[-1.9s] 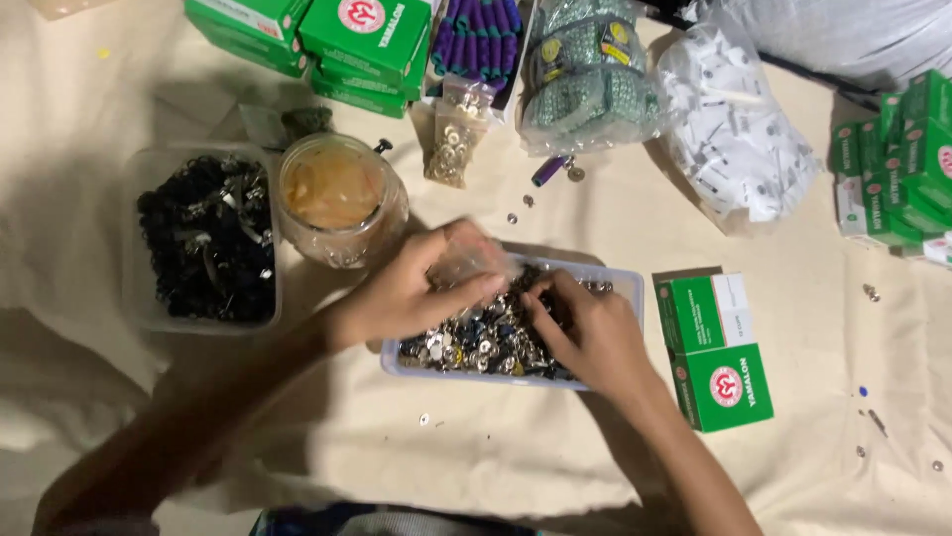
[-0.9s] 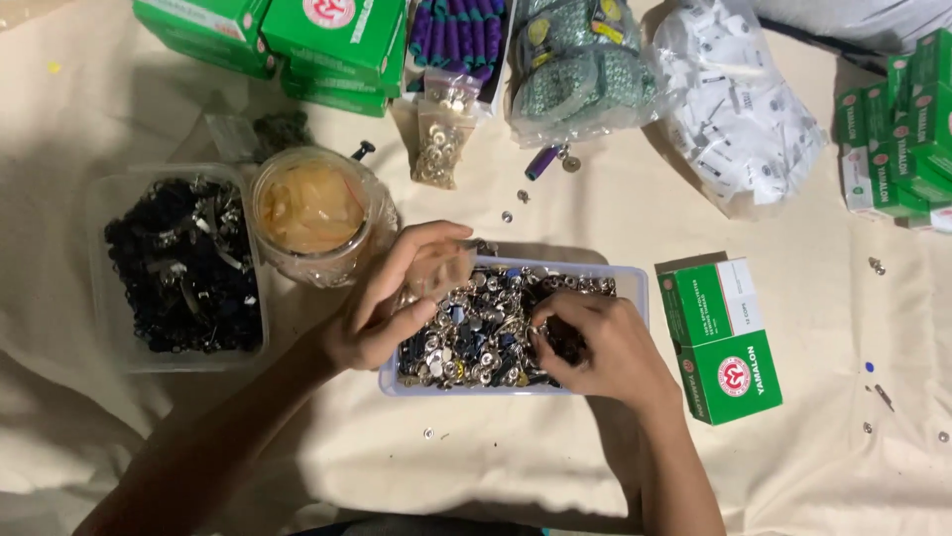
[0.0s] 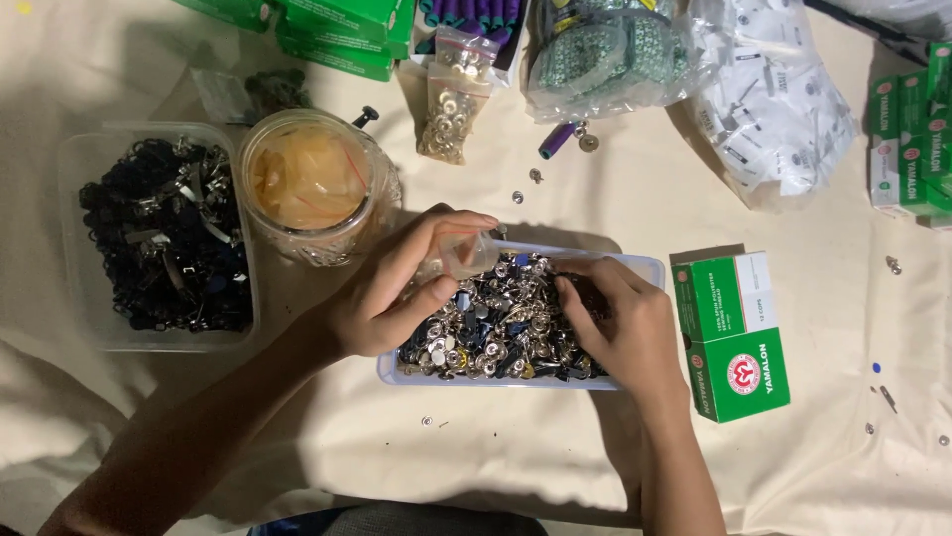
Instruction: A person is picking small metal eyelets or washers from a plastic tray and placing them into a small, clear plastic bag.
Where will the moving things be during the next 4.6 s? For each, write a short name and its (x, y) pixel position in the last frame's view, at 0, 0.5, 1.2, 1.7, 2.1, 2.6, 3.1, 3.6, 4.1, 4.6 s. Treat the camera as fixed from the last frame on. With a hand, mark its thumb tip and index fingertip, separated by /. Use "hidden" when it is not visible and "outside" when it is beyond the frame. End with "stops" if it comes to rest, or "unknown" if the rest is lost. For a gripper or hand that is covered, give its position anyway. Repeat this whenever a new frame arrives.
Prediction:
small clear plastic bag: (461, 256) (454, 249) (457, 255) (456, 261) (454, 261) (471, 286) (465, 268) (474, 288) (482, 309) (482, 312)
small metal eyelet: hidden hidden hidden hidden hidden hidden hidden (536, 303) (531, 318) (522, 325)
left hand: (451, 279)/(492, 212) (453, 264)/(477, 214) (459, 275)/(489, 224) (454, 278)/(486, 225) (463, 282)/(476, 215) (491, 318)/(505, 252) (476, 291)/(492, 235) (490, 323)/(508, 256) (503, 343)/(525, 277) (503, 343)/(527, 279)
right hand: (557, 279)/(556, 269) (479, 330)/(476, 315) (484, 318)/(483, 312) (466, 350)/(446, 331) (453, 344)/(439, 336) (535, 320)/(533, 279) (481, 376)/(466, 358) (541, 312)/(559, 310) (523, 326)/(544, 327) (524, 328)/(542, 326)

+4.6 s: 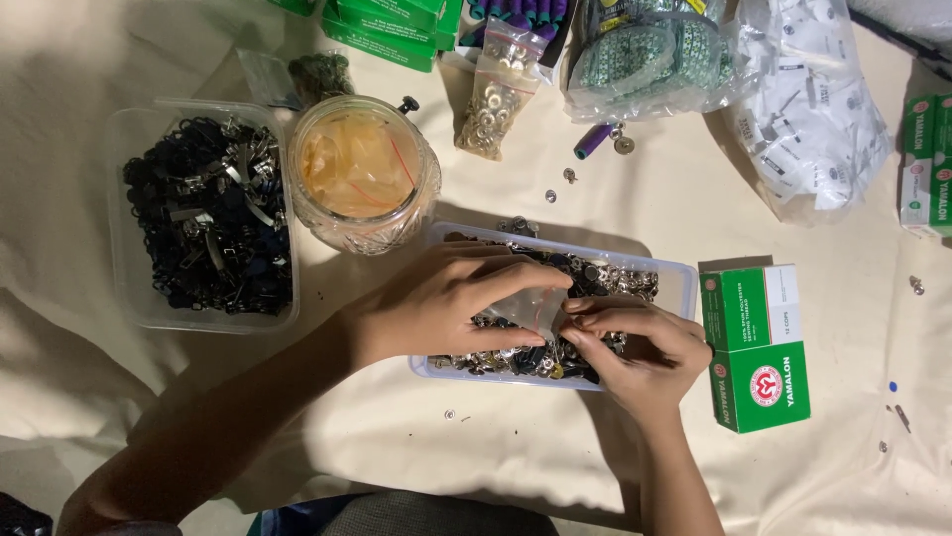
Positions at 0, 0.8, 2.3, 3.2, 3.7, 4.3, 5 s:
small clear plastic bag: (528, 310) (510, 278) (512, 270) (538, 277) (540, 275) (531, 285) (507, 289)
left hand: (546, 343)/(577, 280) (531, 316)/(549, 237) (492, 295)/(530, 239) (526, 296)/(558, 247) (532, 291)/(567, 248) (528, 309)/(560, 259) (529, 316)/(554, 264)
right hand: (564, 328)/(584, 327) (558, 330)/(562, 321) (609, 330)/(597, 311) (638, 318)/(613, 299) (625, 323)/(608, 313) (570, 352)/(550, 297) (561, 319)/(555, 301)

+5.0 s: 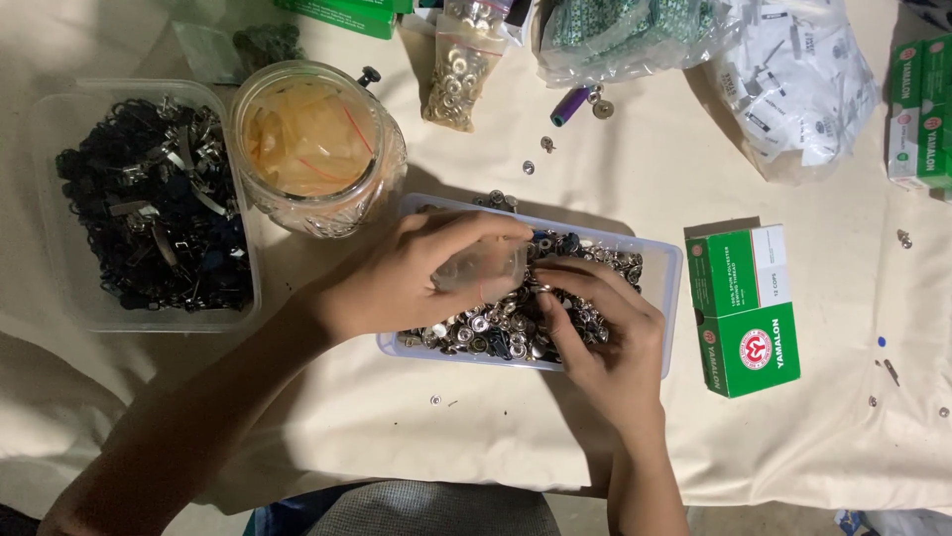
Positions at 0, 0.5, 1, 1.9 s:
small clear plastic bag: (483, 266) (480, 305) (480, 293) (477, 315)
small metal eyelet: hidden (532, 339) (525, 313) hidden
left hand: (508, 293)/(531, 236) (473, 322)/(528, 274) (491, 295)/(519, 266) (511, 316)/(520, 290)
right hand: (543, 295)/(535, 276) (533, 348)/(515, 326) (540, 320)/(537, 320) (526, 309)/(518, 305)

